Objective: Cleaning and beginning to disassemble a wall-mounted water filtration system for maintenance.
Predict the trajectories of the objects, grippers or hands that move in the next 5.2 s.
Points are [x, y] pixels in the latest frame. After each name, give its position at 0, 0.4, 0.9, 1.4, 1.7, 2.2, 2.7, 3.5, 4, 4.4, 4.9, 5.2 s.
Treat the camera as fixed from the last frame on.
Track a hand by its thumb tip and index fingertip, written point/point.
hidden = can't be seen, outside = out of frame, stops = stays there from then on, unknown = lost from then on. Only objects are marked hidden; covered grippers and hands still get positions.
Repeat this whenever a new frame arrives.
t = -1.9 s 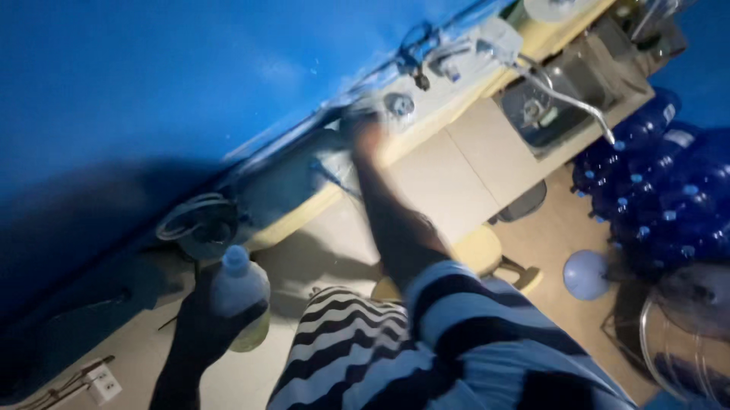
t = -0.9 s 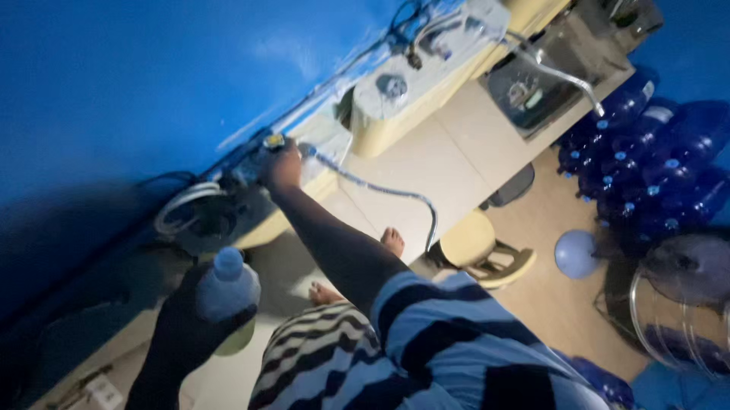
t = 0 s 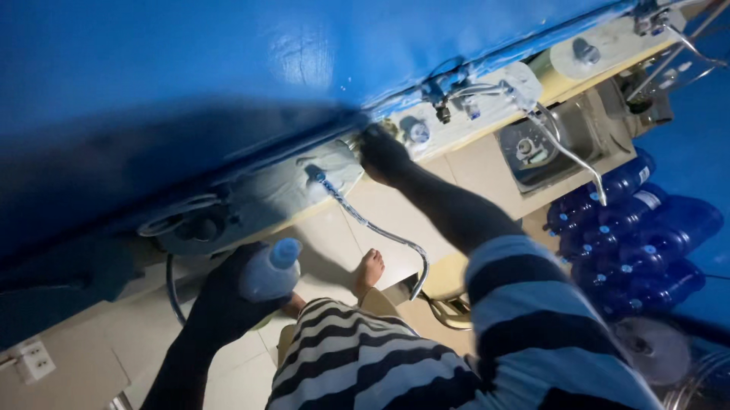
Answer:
clear plastic bottle of yellowish soap: [269, 279] [261, 287] [222, 298] [217, 297] [208, 296] [204, 304] [217, 303] [174, 344] [125, 339] [182, 312] [254, 289] [269, 287]
yellow-green scouring sponge: [374, 133] [384, 151] [350, 148] [303, 170] [310, 158] [255, 176] [260, 176] [258, 182] [253, 214] [230, 229] [336, 169] [289, 181]
left hand: [295, 306]/[269, 256] [284, 303]/[265, 251] [241, 318]/[230, 257] [242, 305]/[218, 251] [244, 298]/[217, 245] [240, 297]/[207, 253] [250, 293]/[213, 259] [204, 333]/[169, 289] [170, 325]/[130, 276] [213, 322]/[185, 269] [280, 294]/[264, 246] [295, 293]/[270, 247]
right hand: [366, 156]/[363, 148] [373, 167]/[364, 162] [336, 165]/[338, 146] [289, 194]/[289, 185] [295, 190]/[293, 166] [245, 194]/[239, 182] [275, 194]/[279, 191] [241, 243]/[235, 220] [255, 228]/[245, 209] [229, 230]/[221, 215] [335, 185]/[342, 164] [301, 206]/[293, 178]

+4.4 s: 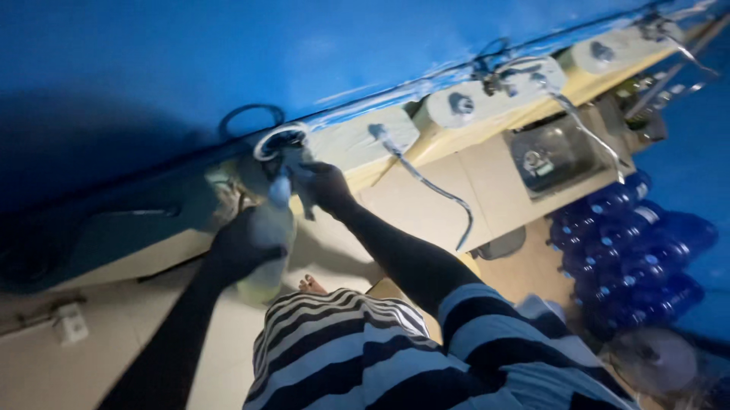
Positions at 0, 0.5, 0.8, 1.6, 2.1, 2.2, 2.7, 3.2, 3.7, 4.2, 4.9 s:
clear plastic bottle of yellowish soap: [269, 239] [333, 223] [347, 221] [233, 247] [73, 211] [114, 200] [168, 186] [147, 191] [159, 175] stops
yellow-green scouring sponge: [302, 182] [395, 138] [352, 148] [310, 132] [430, 117] [422, 128] [358, 104] [332, 109] [312, 132] [320, 130] [331, 126]
left hand: [293, 252]/[266, 211] [352, 233]/[336, 195] [365, 232]/[342, 195] [254, 263]/[210, 221] [116, 204]/outside [150, 198]/[50, 195] [193, 186]/[104, 178] [186, 198]/[122, 203] [264, 122]/[263, 126] [248, 148]/[243, 143] [270, 143]/[267, 143]
right hand: [303, 183]/[296, 170] [395, 152]/[400, 135] [361, 172]/[357, 146] [319, 146]/[320, 131] [430, 104]/[426, 115] [413, 117]/[399, 126] [350, 108]/[351, 124] [329, 103]/[344, 128] [303, 127]/[298, 128] [300, 139]/[290, 135] [339, 121]/[334, 106]

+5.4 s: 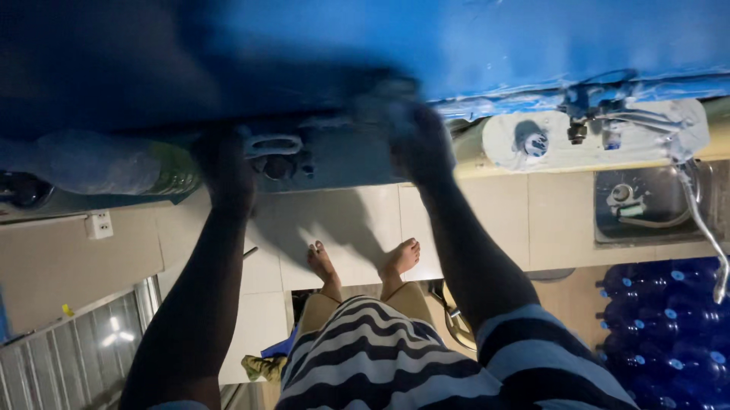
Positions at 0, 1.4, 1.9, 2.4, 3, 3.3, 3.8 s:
yellow-green scouring sponge: [386, 112] [359, 156] [313, 163] [318, 164] [330, 168] [334, 173] [354, 182]
coiled white tubing: [271, 145] [282, 152] [276, 159] [289, 168] [287, 169] [291, 171] [311, 140]
left hand: [255, 139]/[244, 128] [283, 149]/[270, 159] [306, 169]/[288, 116] [319, 173]/[304, 130] [310, 177]/[298, 124] [312, 186]/[296, 133] [334, 154]/[312, 150]
right hand: [397, 115]/[394, 119] [344, 143]/[344, 124] [308, 138]/[311, 128] [304, 146]/[307, 136] [300, 140]/[320, 133] [306, 136]/[315, 134] [340, 161]/[348, 169]

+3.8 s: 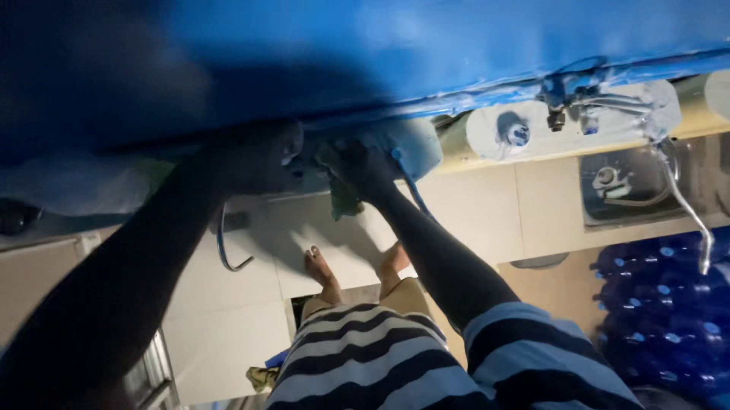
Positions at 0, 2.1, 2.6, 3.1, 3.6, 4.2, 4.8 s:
yellow-green scouring sponge: [340, 182] [312, 178] [320, 179] [300, 185] [285, 190] [289, 175] [279, 175]
coiled white tubing: [293, 143] [277, 172] [277, 168] hidden hidden [267, 143] [256, 146]
left hand: [316, 155]/[295, 153] [274, 187]/[266, 175] [275, 185]/[273, 163] [257, 185]/[249, 146] [249, 174]/[243, 128] [266, 146]/[258, 133] [259, 148]/[250, 149]
right hand: [324, 162]/[333, 170] [330, 164]/[330, 165] [284, 145]/[291, 148] [288, 138]/[287, 138] [279, 182]/[282, 179] [276, 136]/[274, 147] [259, 148]/[262, 138]

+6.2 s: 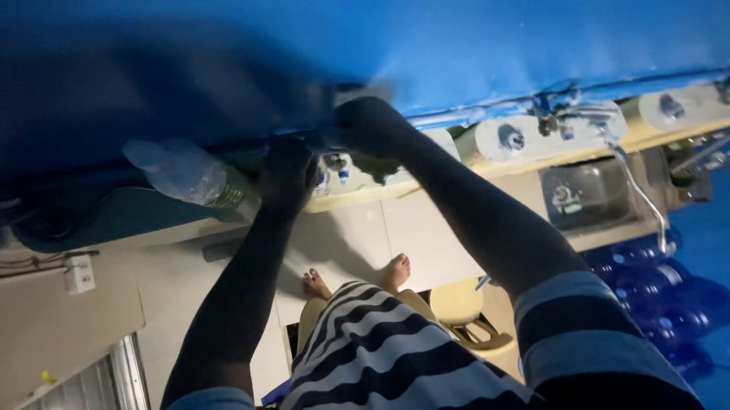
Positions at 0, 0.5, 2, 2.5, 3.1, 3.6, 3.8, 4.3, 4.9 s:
yellow-green scouring sponge: [374, 159] [392, 169] [350, 176] [344, 175] [341, 181] [343, 164] [308, 185] [304, 192] [291, 188]
left hand: [315, 155]/[309, 149] [314, 150]/[308, 170] [317, 157]/[306, 157] [315, 143]/[297, 143] [358, 183]/[318, 163] [330, 191]/[328, 180] [301, 196]/[295, 190] [284, 159]/[275, 150] [286, 174]/[274, 150]
right hand: [336, 131]/[345, 133] [363, 144]/[364, 146] [331, 133]/[333, 118] [333, 129]/[335, 121] [350, 145]/[347, 139] [343, 142]/[340, 134] [334, 136]/[335, 119] [336, 143]/[335, 135] [332, 147]/[346, 142]

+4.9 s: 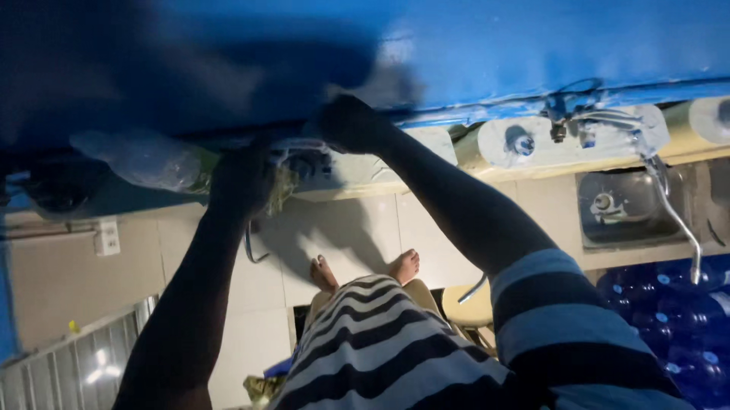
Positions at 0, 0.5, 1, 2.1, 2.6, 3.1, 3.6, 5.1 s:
coiled white tubing: [299, 146] [302, 154] [295, 152] [292, 153] [296, 152] [296, 146] [284, 137] [286, 151]
left hand: [274, 170]/[264, 146] [277, 167]/[270, 169] [269, 159]/[264, 162] [269, 160]/[267, 151] [275, 161]/[275, 160] [292, 159]/[290, 144] [286, 153]/[282, 137] [295, 151]/[293, 148]
right hand: [319, 146]/[335, 142] [324, 138]/[331, 153] [323, 141]/[341, 151] [323, 148]/[325, 150] [324, 143]/[325, 154] [309, 138]/[312, 134] [292, 150]/[300, 167] [278, 152]/[288, 169]

